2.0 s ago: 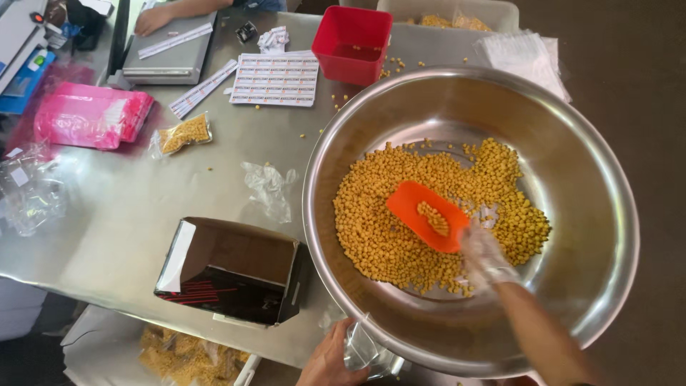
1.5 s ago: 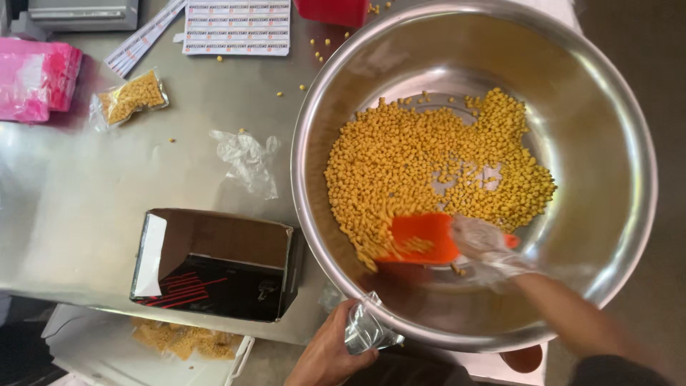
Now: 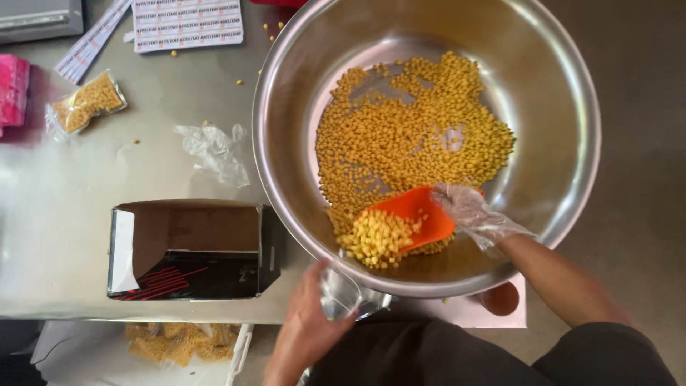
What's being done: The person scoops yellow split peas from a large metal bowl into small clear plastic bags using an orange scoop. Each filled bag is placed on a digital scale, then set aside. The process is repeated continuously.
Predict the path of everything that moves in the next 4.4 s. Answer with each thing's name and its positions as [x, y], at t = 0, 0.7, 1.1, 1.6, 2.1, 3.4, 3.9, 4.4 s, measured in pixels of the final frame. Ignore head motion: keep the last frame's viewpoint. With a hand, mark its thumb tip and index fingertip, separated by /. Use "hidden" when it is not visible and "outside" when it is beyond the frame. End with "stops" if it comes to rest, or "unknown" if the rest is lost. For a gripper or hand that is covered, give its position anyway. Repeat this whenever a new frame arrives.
orange plastic scoop: [411, 220] [573, 174] [582, 191] [591, 177] [582, 156] [516, 190] [506, 169] [548, 173]
small clear plastic bag: [339, 294] [431, 197] [436, 207] [434, 197] [433, 179] [383, 172] [390, 181] [422, 196]
left hand: [356, 308]/[323, 255] [445, 222]/[428, 165] [460, 225]/[439, 168] [456, 215]/[446, 158] [454, 198]/[447, 142] [411, 175]/[375, 136] [403, 196]/[382, 147] [448, 214]/[427, 161]
right hand: [428, 193]/[422, 183] [634, 144]/[633, 129] [649, 150]/[647, 134] [646, 139]/[659, 134] [648, 124]/[662, 116] [531, 158]/[534, 149] [539, 143]/[535, 133] [590, 141]/[607, 139]

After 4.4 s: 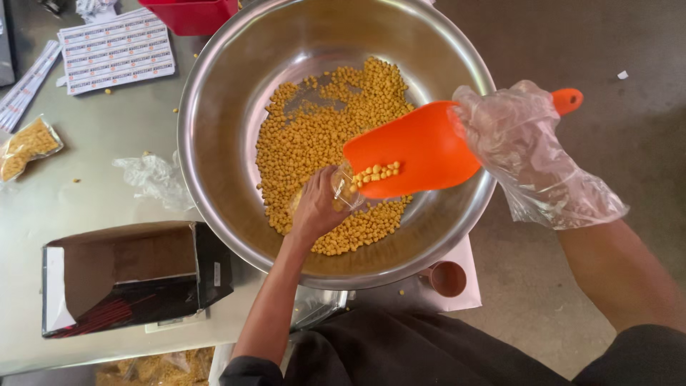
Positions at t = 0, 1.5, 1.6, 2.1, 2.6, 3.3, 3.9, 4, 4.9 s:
orange plastic scoop: [420, 149] [428, 141] [425, 142] [415, 148] [416, 142] [418, 127] [360, 196] stops
small clear plastic bag: [339, 190] [325, 192] [334, 192] [335, 188] [335, 186] [307, 175] [326, 198] [335, 200] [362, 222]
left hand: [366, 203]/[337, 157] [341, 202]/[316, 161] [348, 203]/[324, 160] [352, 198]/[325, 156] [352, 197]/[326, 153] [335, 180]/[295, 151] [343, 211]/[300, 183] [357, 211]/[311, 186] [359, 201]/[365, 202]
right hand: [453, 117]/[468, 113] [461, 119]/[460, 107] [465, 114]/[465, 103] [453, 121]/[454, 109] [456, 115]/[454, 104] [463, 111]/[463, 106] [372, 187]/[373, 161] [371, 213]/[363, 186] [404, 224]/[404, 179]

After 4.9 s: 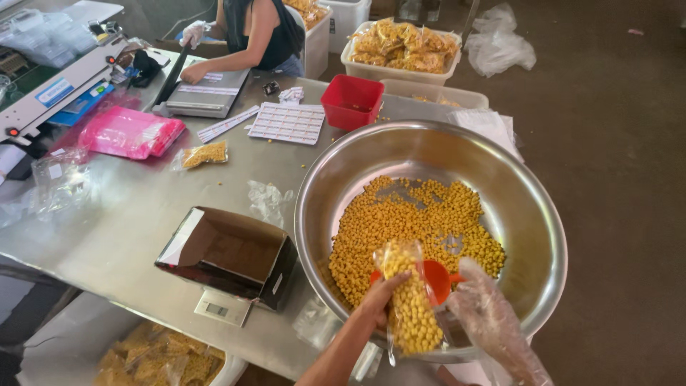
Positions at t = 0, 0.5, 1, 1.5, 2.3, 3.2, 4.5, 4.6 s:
small clear plastic bag: [409, 300] [436, 301] [446, 294] [358, 250] [206, 238] stops
left hand: [416, 270]/[419, 278] [453, 315]/[441, 291] [434, 315]/[412, 259] [290, 377]/[281, 385] outside [186, 370]/[186, 378] [182, 360]/[186, 370] [180, 364]/[185, 375]
right hand: [449, 299]/[460, 266] [458, 309]/[458, 274] [466, 291]/[465, 283] [381, 250]/[378, 247] [212, 229]/[219, 226] [317, 250]/[322, 251] [221, 214]/[227, 194] [219, 215]/[224, 198]

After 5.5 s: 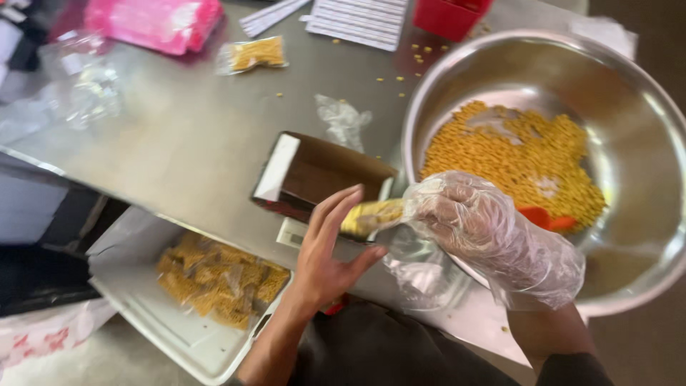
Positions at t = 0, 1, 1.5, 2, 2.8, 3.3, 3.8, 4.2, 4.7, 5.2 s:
small clear plastic bag: [375, 218] [579, 300] [584, 310] [574, 315] [582, 320] [573, 309] [476, 330] [328, 331] [172, 332] hidden
left hand: [374, 248]/[352, 210] [580, 278]/[573, 271] [582, 286]/[584, 283] [593, 314]/[566, 302] [577, 318]/[572, 313] [585, 324]/[558, 313] [491, 314]/[459, 312] [340, 323]/[332, 322] [313, 317]/[302, 312] [432, 306]/[430, 260]
right hand: [418, 222]/[414, 206] [606, 293]/[609, 277] [620, 297]/[624, 296] [589, 308]/[585, 297] [580, 312]/[590, 301] [585, 311]/[587, 305] [480, 291]/[484, 283] [312, 270]/[307, 261] [359, 297]/[353, 285] [485, 331]/[482, 323]

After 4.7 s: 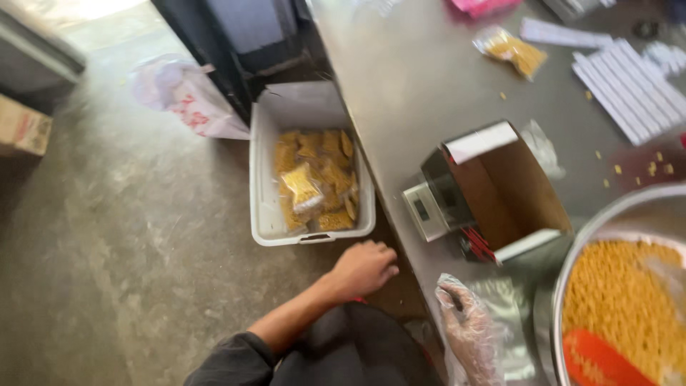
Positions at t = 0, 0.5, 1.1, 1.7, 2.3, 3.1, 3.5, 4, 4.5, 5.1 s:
small clear plastic bag: hidden hidden [510, 380] outside outside outside outside outside outside outside
left hand: [393, 276]/[386, 265] [475, 370]/[510, 338] outside outside outside outside outside outside outside outside/[558, 369]
right hand: [443, 300]/[445, 288] outside outside outside outside outside outside outside outside outside

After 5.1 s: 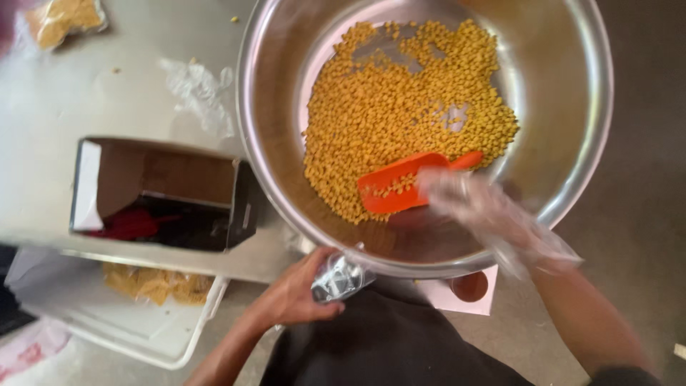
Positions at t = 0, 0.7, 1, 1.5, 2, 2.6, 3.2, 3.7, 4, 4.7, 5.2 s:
orange plastic scoop: [403, 183] [493, 15] [351, 82] [431, 85] [490, 130] [446, 121] [354, 171] [462, 150] [511, 166] [512, 169] [501, 156]
small clear plastic bag: [341, 279] [320, 256] [321, 260] [314, 256] [315, 260] [323, 254] [326, 247] [333, 156] [363, 155] [368, 159] [372, 151]
left hand: [335, 313]/[337, 253] [334, 279]/[324, 230] [332, 265]/[326, 232] [332, 283]/[323, 228] [324, 282]/[322, 238] [327, 281]/[327, 237] [330, 277]/[330, 227] [355, 180]/[348, 120] [381, 181]/[388, 123] [396, 182]/[400, 128] [394, 169]/[394, 113]
right hand: [438, 204]/[432, 180] [467, 17]/outside [380, 62]/[349, 44] [476, 90]/[477, 56] [549, 124]/[527, 87] [489, 110]/[469, 79] [376, 166]/[369, 154] [504, 149]/[499, 148] [573, 155]/[579, 151] [588, 159]/[603, 152] [592, 157]/[618, 153]

